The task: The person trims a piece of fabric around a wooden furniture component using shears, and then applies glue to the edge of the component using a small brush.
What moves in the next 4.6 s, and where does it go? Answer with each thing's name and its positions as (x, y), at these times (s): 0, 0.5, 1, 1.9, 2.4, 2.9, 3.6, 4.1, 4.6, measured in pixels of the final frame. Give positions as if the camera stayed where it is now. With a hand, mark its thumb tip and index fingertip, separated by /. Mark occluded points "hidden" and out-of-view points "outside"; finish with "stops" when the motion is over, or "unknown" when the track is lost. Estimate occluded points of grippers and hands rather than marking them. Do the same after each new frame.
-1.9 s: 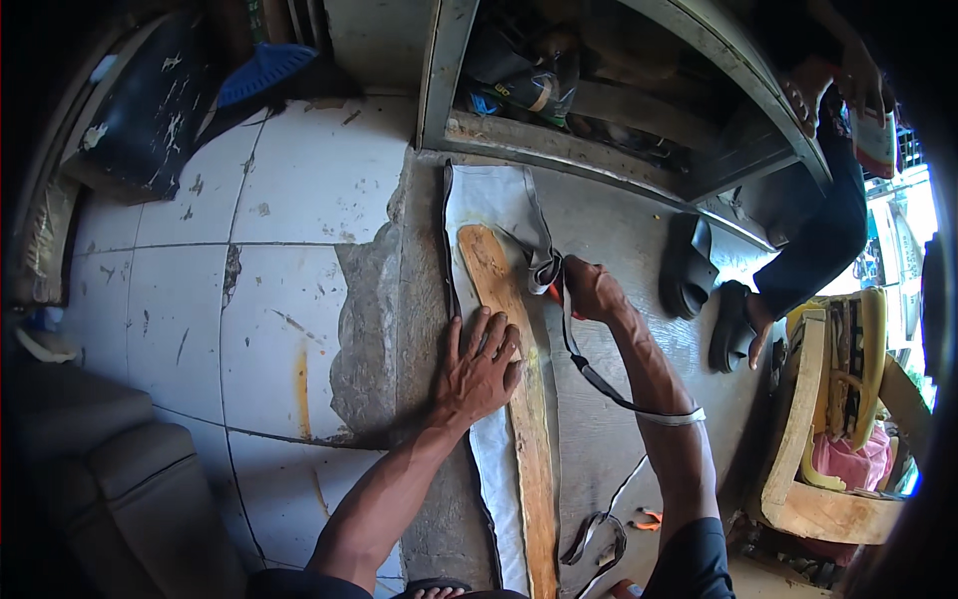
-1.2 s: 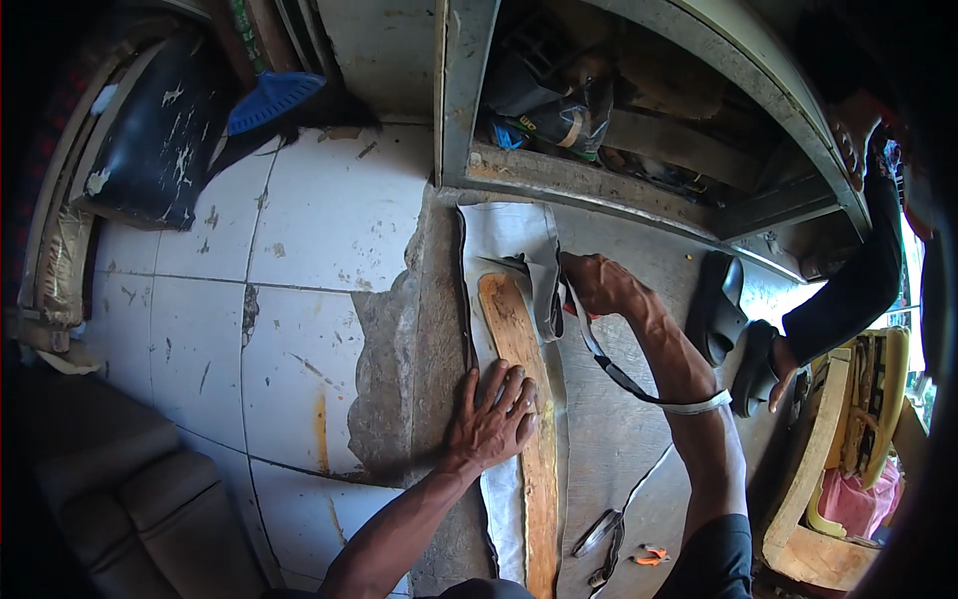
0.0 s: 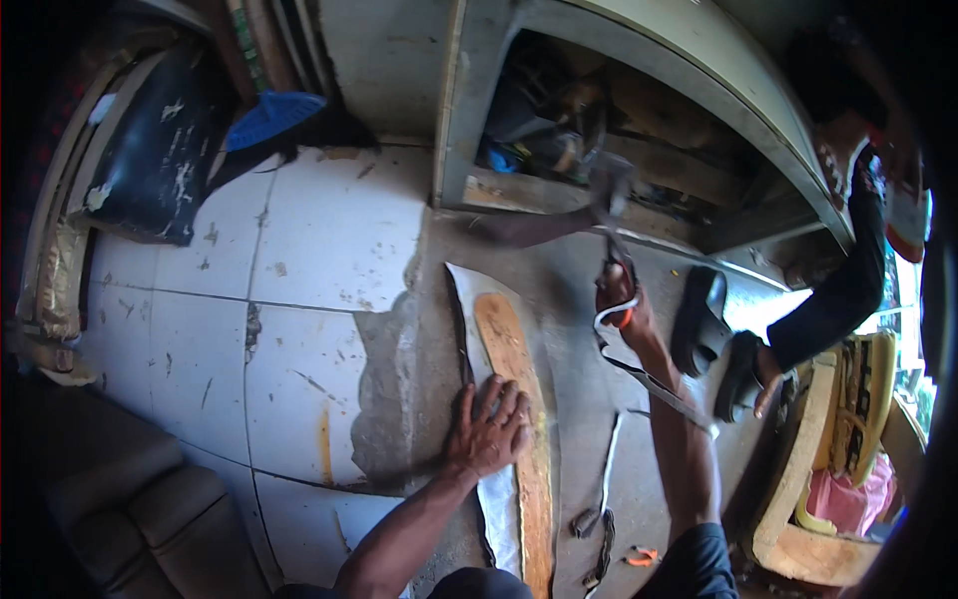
orange-handled shears: (623, 295) (666, 455) (673, 458) stops
long curved wooden slat: (533, 454) (533, 454) (533, 454) (513, 598) (508, 597) (500, 559) (512, 543) (507, 530) (507, 508)
long brown fabric with pale backing: (500, 494) (500, 494) (500, 494) (474, 590) (471, 587) (461, 550) (476, 546) (470, 542) (475, 511)
fabric offcut with a wide end: (606, 228) (673, 342) stops
narrow gray fabric offcut: (603, 506) (603, 506) (624, 565) (709, 470) stops
left hand: (516, 429)/(514, 399) (506, 409)/(505, 380) (502, 383)/(501, 344) outside outside (509, 574)/(538, 570) (511, 561)/(524, 547) (504, 559)/(523, 545) (500, 511)/(503, 489)
right hand: (598, 280)/(590, 289) (674, 475)/(674, 466) (701, 570)/(704, 566) outside outside (511, 596)/(534, 583) (541, 570)/(553, 556) (530, 555)/(531, 550) (536, 537)/(542, 524)

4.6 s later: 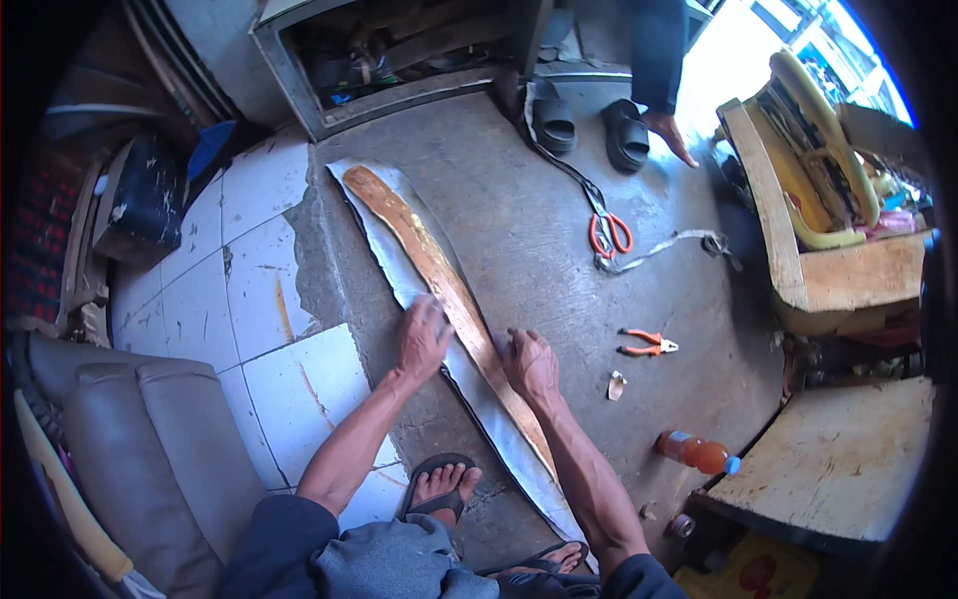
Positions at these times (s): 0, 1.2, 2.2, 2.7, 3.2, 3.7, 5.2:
long curved wooden slat: (482, 349) (485, 303) (452, 269) (476, 315) (473, 322) (463, 326) (464, 364)
long brown fabric with pale backing: (469, 379) (463, 326) (450, 355) (452, 337) (442, 333) (440, 334) (439, 377)
left hand: (452, 330)/(442, 304) (414, 232)/(391, 211) (416, 244)/(392, 219) (413, 239)/(395, 217) (408, 240)/(387, 219) (398, 238)/(385, 218) (387, 232)/(376, 213)
right hand: (504, 350)/(508, 339) (369, 163)/(376, 160) (322, 196)/(327, 189) (382, 159)/(397, 139) (378, 172)/(390, 151) (420, 194)/(441, 173) (508, 264)/(544, 241)

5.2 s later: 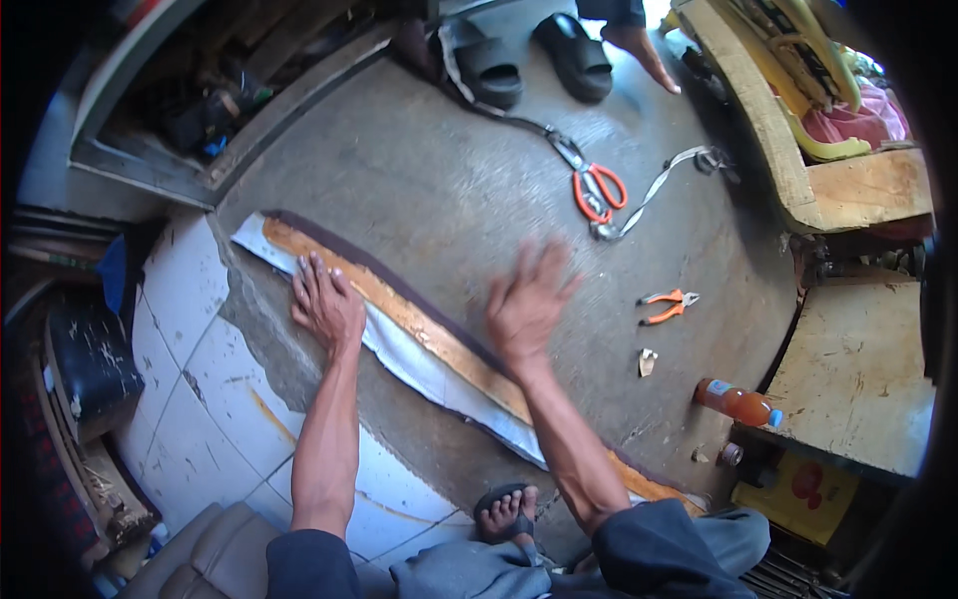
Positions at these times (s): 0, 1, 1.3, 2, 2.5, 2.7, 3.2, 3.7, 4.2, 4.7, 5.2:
long curved wooden slat: (472, 367) (539, 414) (522, 409) (512, 404) (523, 417) (529, 423) (526, 421) (567, 449) (575, 439) (649, 479) (649, 479)
long brown fabric with pale backing: (452, 391) (557, 460) (535, 450) (527, 445) (541, 454) (551, 461) (545, 459) (554, 470) (595, 475) (638, 496) (638, 496)
left hand: (335, 278)/(313, 261) (530, 404)/(544, 381) (530, 410)/(540, 394) (536, 402)/(539, 396) (523, 432)/(544, 407) (540, 440)/(558, 415) (553, 426)/(560, 417) (546, 436)/(566, 409) (488, 394)/(518, 372) (621, 392)/(638, 380) (710, 513)/(717, 509)
right hand: (490, 277)/(525, 237) (650, 493)/(654, 475) (558, 430)/(567, 416) (552, 425)/(553, 416) (562, 461)/(565, 439) (573, 457)/(574, 441) (569, 436)/(570, 429) (559, 434)/(561, 427) (678, 485)/(687, 472) (635, 551)/(643, 541) (541, 575)/(559, 566)

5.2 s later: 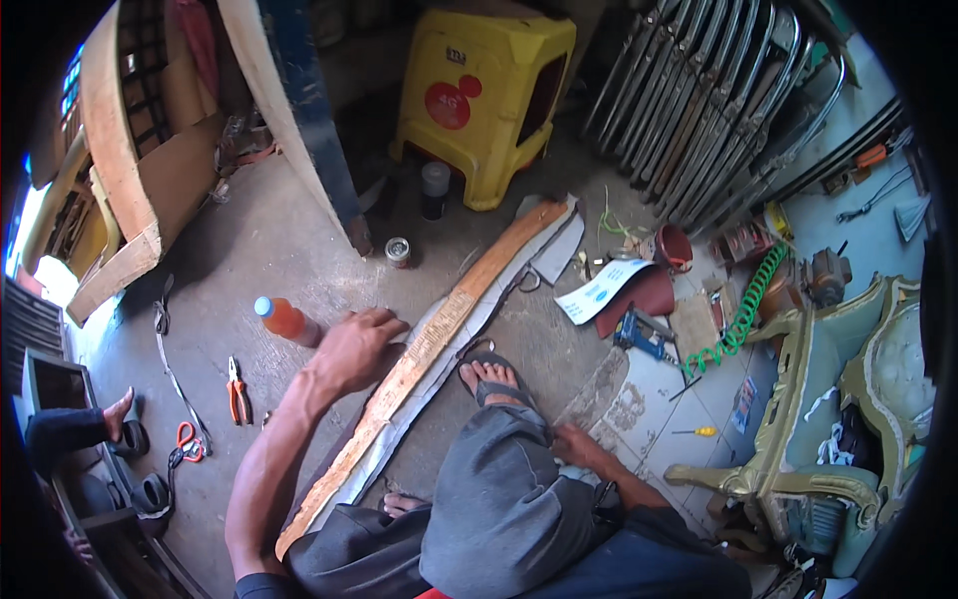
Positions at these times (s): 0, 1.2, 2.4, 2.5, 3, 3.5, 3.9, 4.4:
long curved wooden slat: (403, 380) (445, 321) (453, 311) (455, 310) (454, 322) (456, 318) (456, 318) (451, 330)
long brown fabric with pale backing: (418, 398) (464, 328) (484, 298) (485, 298) (475, 331) (475, 327) (475, 319) (470, 334)
left hand: (394, 349)/(399, 328) (538, 237)/(529, 217) (535, 236)/(526, 215) (537, 236)/(527, 216) (544, 237)/(532, 218) (543, 239)/(532, 218) (542, 240)/(531, 223) (542, 239)/(533, 232)
right hand: (548, 456)/(548, 428) (551, 193)/(546, 193) (565, 200)/(565, 199) (563, 199)/(564, 199) (562, 189)/(561, 183) (542, 204)/(539, 202) (560, 210)/(554, 207) (562, 225)/(553, 219)

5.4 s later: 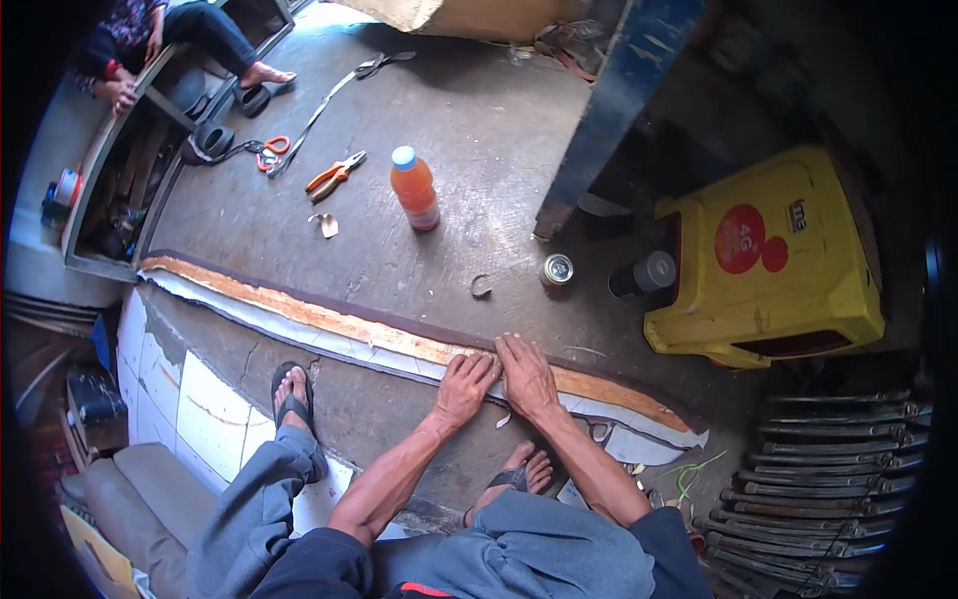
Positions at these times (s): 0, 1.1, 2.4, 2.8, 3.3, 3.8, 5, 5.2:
long curved wooden slat: (409, 344) (409, 348) (369, 335) (383, 339) (463, 366) (459, 353) (330, 337) (343, 335)
long brown fabric with pale backing: (403, 364) (395, 365) (364, 360) (379, 364) (463, 383) (474, 375) (338, 356) (352, 352)
right hand: (508, 367)/(502, 340) (478, 383)/(485, 350) (640, 395)/(661, 389) (639, 397)/(662, 390) (614, 400)/(636, 380) (667, 435)/(689, 441) (532, 404)/(530, 396) (547, 405)/(544, 398)

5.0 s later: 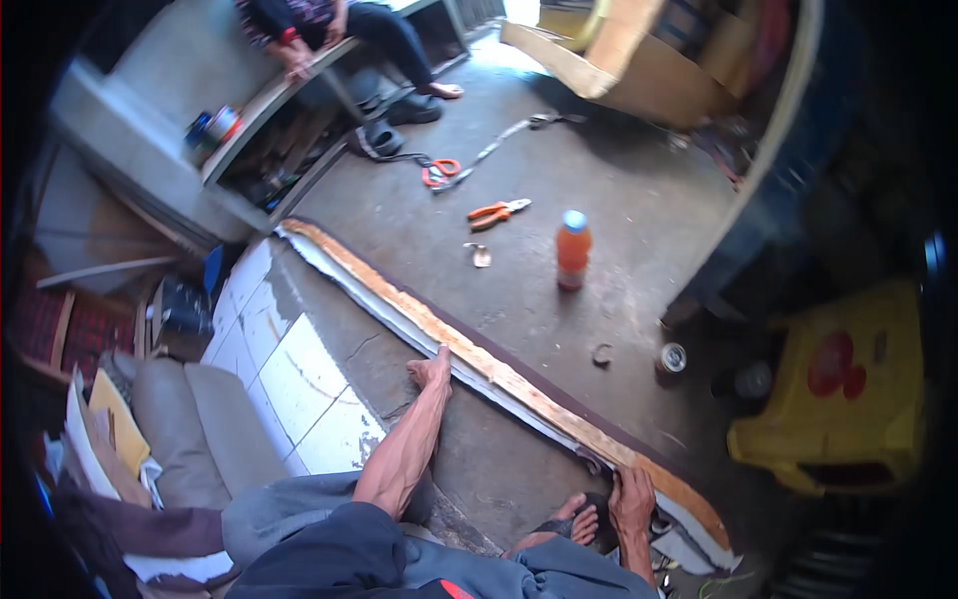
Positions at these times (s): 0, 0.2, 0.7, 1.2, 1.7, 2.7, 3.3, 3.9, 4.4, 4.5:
orange-handled shears: (434, 169) (434, 169) (434, 169) (446, 183) (458, 192) (592, 452) (570, 425) stops
long curved wooden slat: (474, 356) (486, 360) (375, 281) (375, 281) (375, 281) (470, 341) (470, 341) (473, 351) (484, 354) (483, 357)
long brown fabric with pale backing: (467, 376) (479, 378) (468, 372) (409, 331) (421, 332) (466, 373) (468, 375) (463, 380) (473, 384) (471, 386)
fabric offcut with a wide end: (373, 156) (373, 156) (373, 156) (373, 156) (392, 164) (400, 168) stops
left hand: (440, 347)/(417, 364) (449, 356)/(447, 355) (453, 371)/(456, 368) (462, 382)/(464, 395) (464, 379)/(464, 392) (428, 302)/(415, 290) (417, 298)/(415, 303) (398, 303)/(399, 306) (411, 305)/(408, 309) (405, 306)/(404, 308)
right hand: (618, 477)/(619, 470) (629, 483)/(630, 476) (558, 379)/(564, 377) (456, 189)/(457, 176) (465, 202)/(478, 198) (595, 472)/(613, 458) (577, 451)/(591, 435) stops

